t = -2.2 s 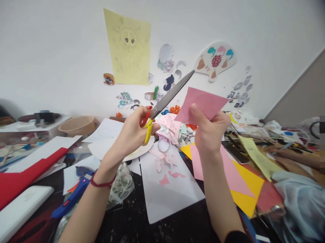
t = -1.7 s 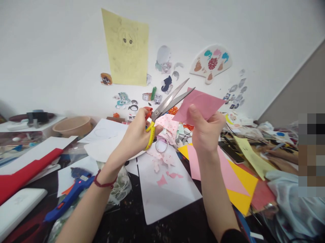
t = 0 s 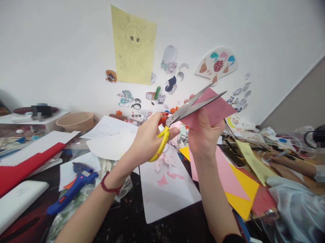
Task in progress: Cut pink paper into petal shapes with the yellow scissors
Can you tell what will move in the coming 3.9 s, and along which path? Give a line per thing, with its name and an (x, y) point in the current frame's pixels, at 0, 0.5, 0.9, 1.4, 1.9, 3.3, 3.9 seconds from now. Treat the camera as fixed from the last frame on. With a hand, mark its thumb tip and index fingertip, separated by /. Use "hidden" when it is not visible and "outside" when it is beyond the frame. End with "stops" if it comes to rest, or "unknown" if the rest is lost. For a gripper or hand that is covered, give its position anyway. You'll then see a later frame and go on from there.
small folded pink paper: (209, 109) (211, 109) (213, 109) (217, 111) (220, 111) (230, 116) (231, 117)
left hand: (177, 128)/(166, 128) (176, 129)/(164, 129) (175, 130)/(163, 129) (176, 132)/(162, 130) (178, 132)/(161, 130) (178, 135)/(160, 132) (169, 136)/(162, 126)
right hand: (199, 109)/(199, 104) (201, 109)/(201, 108) (203, 110)/(205, 104) (204, 112)/(209, 102) (206, 112)/(211, 105) (212, 118)/(220, 115) (212, 120)/(222, 115)

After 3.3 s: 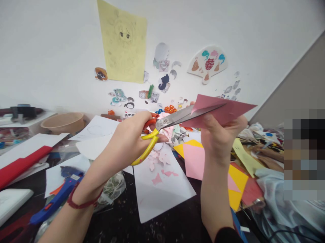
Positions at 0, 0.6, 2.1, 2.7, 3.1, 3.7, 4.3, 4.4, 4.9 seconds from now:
small folded pink paper: (216, 112) (217, 113) (216, 113) (221, 117) (223, 118) (227, 120) (226, 120) (225, 120) (223, 120)
left hand: (168, 133)/(150, 131) (159, 135)/(152, 124) (170, 135)/(152, 127) (171, 139)/(153, 129) (168, 139)/(151, 133) (170, 138)/(150, 134) (167, 139)/(143, 138) (167, 138)/(146, 137) (161, 139)/(146, 136)
right hand: (200, 115)/(207, 112) (199, 117)/(208, 111) (198, 116)/(204, 117) (200, 120)/(213, 114) (200, 121)/(210, 118) (203, 123)/(216, 118) (203, 124)/(216, 122) (203, 124)/(217, 121) (203, 123)/(212, 122)

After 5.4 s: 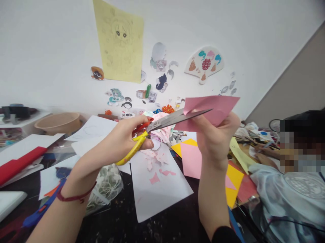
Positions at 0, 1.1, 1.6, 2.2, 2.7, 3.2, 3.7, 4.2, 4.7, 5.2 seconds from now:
scissors with yellow and red handles: (153, 126) (134, 112) (150, 116) (157, 121) (155, 120) (155, 120) (156, 121) (157, 124) (158, 126) (159, 128)
small folded pink paper: (206, 112) (160, 119) (189, 106) (188, 108) (175, 115) (175, 116) (176, 116) (179, 119) (182, 125) (185, 129)
left hand: (150, 138)/(144, 135) (153, 123)/(132, 126) (159, 133)/(141, 112) (163, 133)/(146, 119) (159, 133)/(145, 119) (160, 134)/(146, 121) (161, 134)/(145, 122) (163, 133)/(145, 125) (163, 136)/(145, 127) (164, 139)/(144, 134)
right hand: (191, 114)/(195, 117) (157, 118)/(160, 121) (190, 102)/(191, 111) (188, 108)/(192, 109) (175, 116)/(177, 114) (172, 118)/(176, 115) (174, 119)/(179, 116) (175, 122)/(181, 118) (182, 123)/(187, 123) (185, 125)/(189, 124)

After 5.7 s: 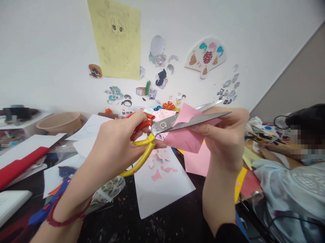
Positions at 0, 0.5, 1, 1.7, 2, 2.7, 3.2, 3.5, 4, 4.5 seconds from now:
scissors with yellow and red handles: (159, 127) (160, 128) (160, 130) (146, 113) (148, 118) (151, 112) (161, 121) (162, 122) stops
small folded pink paper: (189, 129) (193, 132) (196, 137) (178, 137) (169, 138) (173, 122) (177, 119) (174, 120) stops
left hand: (163, 136)/(141, 134) (163, 138)/(142, 137) (161, 142)/(136, 140) (160, 124)/(148, 131) (164, 134)/(147, 132) (164, 133)/(139, 114) (164, 134)/(145, 120) (160, 138)/(146, 118) (165, 136)/(147, 121) (167, 137)/(148, 123)
right hand: (187, 124)/(195, 119) (188, 126)/(195, 121) (190, 129)/(197, 125) (172, 130)/(188, 139) (161, 132)/(170, 138) (172, 113)/(175, 114) (181, 116)/(186, 116) (184, 117)/(188, 113) (185, 119)/(189, 115) (188, 119)/(190, 115)

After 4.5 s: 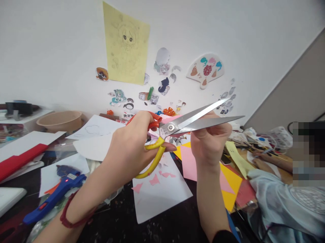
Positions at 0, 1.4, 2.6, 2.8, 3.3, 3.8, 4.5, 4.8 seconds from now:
scissors with yellow and red handles: (168, 128) (155, 117) (152, 117) (147, 116) (141, 119) (138, 120) (157, 118) (166, 126)
small folded pink paper: (181, 126) (190, 134) (175, 125) (168, 133) (163, 134) (166, 132) (197, 121) (199, 124)
left hand: (171, 140)/(154, 127) (165, 127)/(147, 133) (163, 127)/(145, 127) (164, 130)/(144, 127) (166, 128)/(138, 126) (162, 126)/(133, 122) (168, 129)/(151, 126) (175, 136)/(159, 132)
right hand: (194, 126)/(195, 122) (188, 125)/(192, 129) (167, 121)/(169, 125) (160, 132)/(163, 137) (157, 130)/(157, 129) (152, 125)/(146, 130) (186, 114)/(188, 116) (187, 115)/(188, 111)

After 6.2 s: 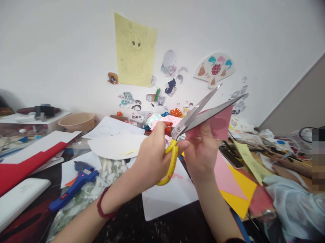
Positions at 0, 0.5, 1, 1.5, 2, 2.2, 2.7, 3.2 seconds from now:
small folded pink paper: (209, 126) (210, 125) (215, 124) (219, 123) (223, 123) (223, 123) (224, 123) (226, 123)
left hand: (184, 139)/(168, 138) (180, 141)/(168, 138) (184, 139)/(166, 139) (179, 140)/(165, 140) (176, 142)/(165, 139) (177, 140)/(164, 139) (176, 141)/(163, 140) (175, 142)/(161, 140)
right hand: (201, 117)/(199, 112) (202, 117)/(203, 110) (204, 116)/(210, 114) (206, 116)/(212, 111) (209, 117)/(215, 115) stops

